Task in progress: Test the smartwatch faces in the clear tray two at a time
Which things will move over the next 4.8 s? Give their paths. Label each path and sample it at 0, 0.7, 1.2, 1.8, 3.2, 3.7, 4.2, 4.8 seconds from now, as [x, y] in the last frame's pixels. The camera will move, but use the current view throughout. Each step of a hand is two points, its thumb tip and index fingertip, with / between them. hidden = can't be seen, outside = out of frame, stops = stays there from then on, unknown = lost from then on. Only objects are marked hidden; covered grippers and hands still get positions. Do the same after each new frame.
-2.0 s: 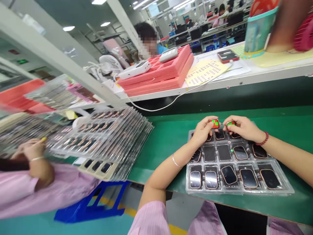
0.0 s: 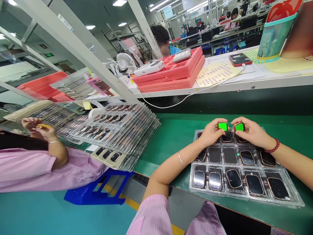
rose-gold smartwatch face: [223, 127] [221, 125] [220, 124] [221, 119] [223, 126] stops
rose-gold smartwatch face: [239, 127] [236, 126] [235, 126] [237, 117] [239, 127] [238, 127] stops
left hand: [226, 132]/[227, 122] [226, 131]/[226, 121] [223, 132]/[223, 119] [221, 117]/[226, 119] [225, 131]/[226, 118] stops
right hand: [234, 132]/[232, 126] [235, 133]/[230, 124] [235, 133]/[229, 122] [240, 117]/[233, 117] [236, 133]/[231, 124] stops

